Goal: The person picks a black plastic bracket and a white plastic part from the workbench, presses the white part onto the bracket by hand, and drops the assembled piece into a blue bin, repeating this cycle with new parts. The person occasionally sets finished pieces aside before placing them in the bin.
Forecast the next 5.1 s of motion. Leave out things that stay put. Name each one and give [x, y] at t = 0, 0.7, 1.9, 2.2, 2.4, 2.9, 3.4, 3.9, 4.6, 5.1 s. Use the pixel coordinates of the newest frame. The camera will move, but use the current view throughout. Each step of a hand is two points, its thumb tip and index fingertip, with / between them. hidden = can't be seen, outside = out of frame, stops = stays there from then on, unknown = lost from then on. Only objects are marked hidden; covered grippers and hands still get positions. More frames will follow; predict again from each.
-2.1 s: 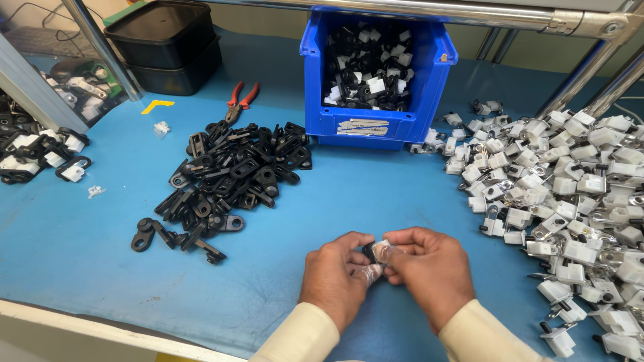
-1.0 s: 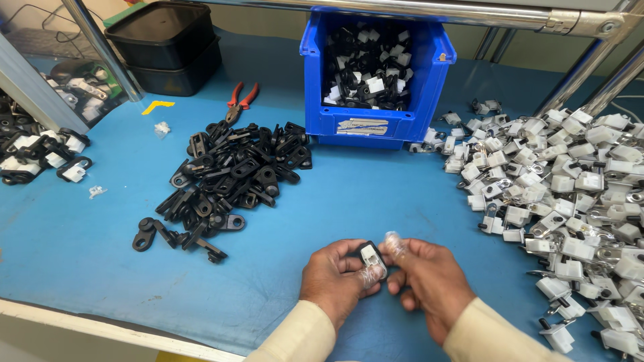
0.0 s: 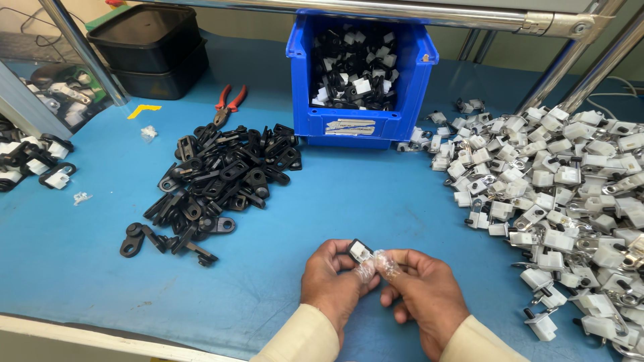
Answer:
black bracket with white clip fitted: [360, 252] [367, 259] [374, 249] [374, 249] [372, 249] [368, 244] [367, 242] [379, 272] hidden hidden
left hand: [371, 263]/[362, 249] [370, 260]/[364, 246] [373, 251]/[372, 258] [369, 252]/[373, 256] [371, 252]/[372, 256] [364, 243]/[369, 252] [357, 240]/[365, 249] [379, 284]/[372, 263] [243, 212]/[238, 180] [275, 214]/[278, 191]
right hand: [381, 260]/[378, 267] [381, 250]/[379, 253] [383, 243]/[383, 252] [390, 227]/[384, 245] [379, 239]/[376, 245] [374, 238]/[371, 249] [393, 301]/[372, 257] [387, 261]/[382, 256] [457, 230]/[457, 213] [412, 252]/[408, 235]

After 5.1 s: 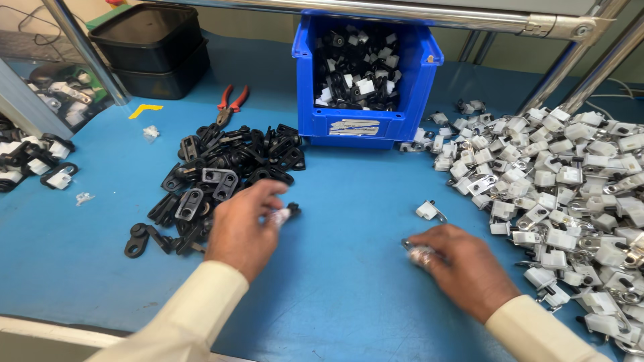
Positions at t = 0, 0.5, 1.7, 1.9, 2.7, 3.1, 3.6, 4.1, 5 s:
black plastic bracket: [291, 210] [291, 217] [351, 263] [349, 265] [379, 271] [381, 271] [384, 274] [383, 277] hidden
white plastic part with metal tab: [418, 251] [406, 261] [443, 271] [440, 273] [385, 259] [387, 258] [389, 259] [391, 262] [381, 268]
left hand: [277, 214]/[280, 191] [302, 229]/[288, 205] [337, 250]/[346, 244] [336, 252]/[341, 249] [360, 267]/[353, 278] [370, 260]/[359, 269] [376, 256]/[361, 265] [377, 264]/[359, 271] [356, 265]/[357, 277]
right hand: [414, 252]/[410, 234] [422, 267]/[419, 240] [433, 272]/[438, 250] [430, 279]/[436, 253] [383, 266]/[389, 245] [385, 267]/[387, 244] [389, 266]/[391, 248] [395, 268]/[395, 254] [384, 277]/[377, 255]

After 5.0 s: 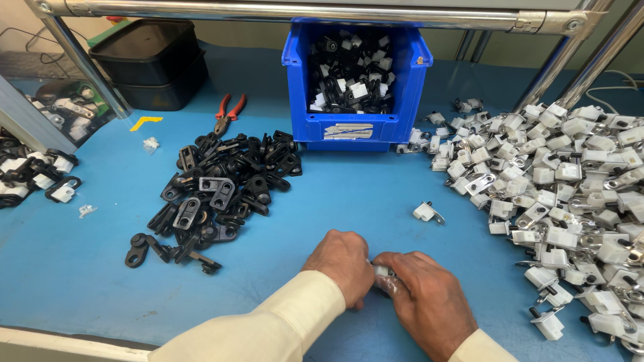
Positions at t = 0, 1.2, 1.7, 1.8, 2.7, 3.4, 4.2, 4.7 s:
black plastic bracket: hidden [384, 263] [379, 246] [377, 247] [381, 274] [375, 274] [379, 269] [381, 269]
white plastic part with metal tab: [382, 271] [388, 245] [390, 240] [387, 242] [377, 268] [373, 269] [377, 265] [379, 264]
left hand: [358, 268]/[359, 281] [374, 253]/[374, 260] [381, 259]/[379, 225] [389, 267]/[378, 226] [376, 279]/[377, 246] [377, 280]/[375, 250] [379, 280]/[373, 253] [383, 276]/[374, 254]
right hand: [385, 280]/[377, 259] [388, 251]/[385, 231] [391, 237]/[390, 230] [390, 241]/[389, 236] [387, 257]/[389, 266] [382, 258]/[386, 271] [392, 254]/[384, 266] [393, 256]/[387, 275]

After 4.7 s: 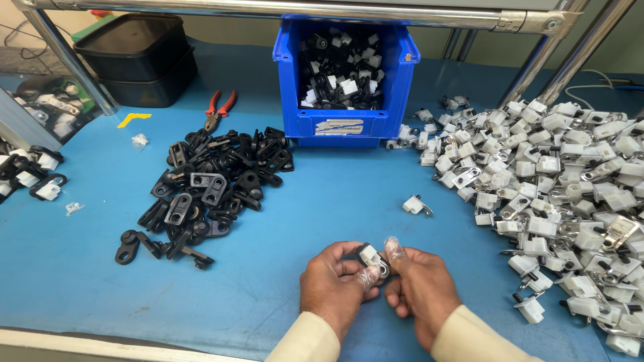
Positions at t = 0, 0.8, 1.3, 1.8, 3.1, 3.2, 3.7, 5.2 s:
black plastic bracket: [372, 262] [373, 257] [366, 254] [375, 245] [384, 257] [384, 258] [376, 252] [381, 253]
white plastic part with metal tab: [370, 257] [368, 253] [376, 251] [376, 245] [384, 262] [384, 262] [377, 255] [386, 256]
left hand: [375, 269]/[365, 248] [377, 260]/[363, 251] [385, 264]/[368, 252] [372, 247]/[372, 250] [392, 269]/[381, 263] [392, 269]/[382, 264] [380, 259]/[373, 260] [390, 263]/[385, 263]
right hand: [384, 249]/[378, 269] [392, 247]/[384, 264] [388, 245]/[381, 261] [401, 237]/[392, 254] [394, 229]/[390, 250] [395, 231]/[390, 252] [394, 234]/[389, 253] [391, 240]/[390, 259]

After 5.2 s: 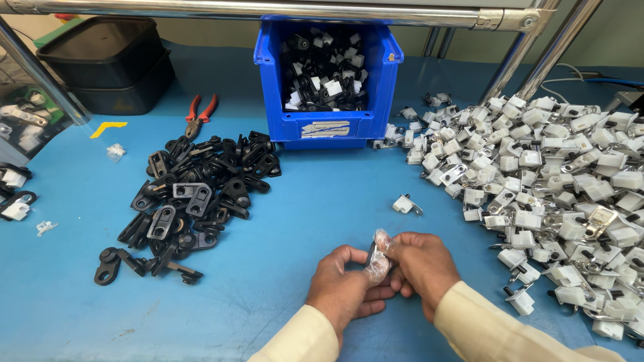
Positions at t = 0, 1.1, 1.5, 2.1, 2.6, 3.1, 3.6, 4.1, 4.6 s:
black plastic bracket: [373, 252] [368, 247] [374, 248] [378, 250] [374, 253] [382, 277] [380, 271] [376, 277] hidden
white plastic part with metal tab: [378, 255] [366, 249] [373, 252] [375, 253] [375, 255] [377, 272] [377, 269] [377, 275] [341, 71]
left hand: [383, 263]/[377, 263] [366, 249]/[366, 256] [372, 253]/[373, 258] [374, 255]/[374, 257] [384, 258]/[375, 244] [370, 255]/[372, 257] [373, 252]/[371, 251] [376, 285]/[374, 272] [227, 230]/[225, 217]
right hand: [382, 239]/[382, 258] [392, 299]/[370, 270] [383, 257]/[383, 265] [404, 271]/[398, 250] [397, 260]/[392, 265] [392, 265]/[382, 265] [399, 285]/[397, 261] [394, 278]/[380, 272] [415, 198]/[416, 177]

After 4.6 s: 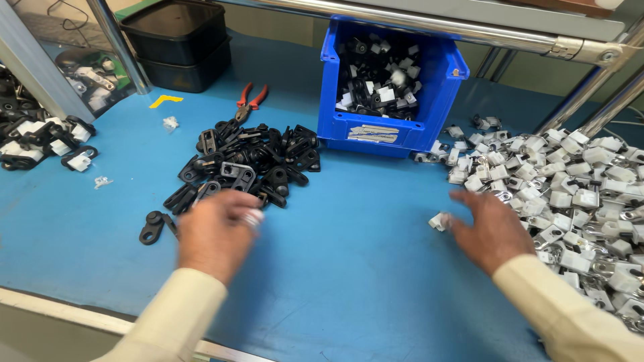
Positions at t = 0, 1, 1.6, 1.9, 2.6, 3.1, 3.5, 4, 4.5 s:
black plastic bracket: hidden [351, 261] [353, 268] [366, 268] [380, 277] [402, 278] [395, 273] [405, 282] [401, 277]
white plastic part with metal tab: [439, 221] [429, 271] [453, 274] [453, 283] [437, 267] [414, 260] [408, 266] [406, 264] [405, 257]
left hand: [256, 215]/[256, 203] [347, 266]/[346, 245] [350, 258]/[343, 238] [353, 269]/[362, 255] [375, 261]/[369, 259] [385, 269]/[380, 258] [378, 269]/[376, 279] [391, 256]/[387, 262] [401, 269]/[387, 281]
right hand: [446, 219]/[450, 198] [434, 276]/[408, 255] [452, 272]/[459, 271] [450, 288]/[439, 265] [429, 270]/[439, 255] [410, 269]/[413, 247] [402, 276]/[408, 255] [404, 271]/[402, 253] [405, 256]/[398, 249]

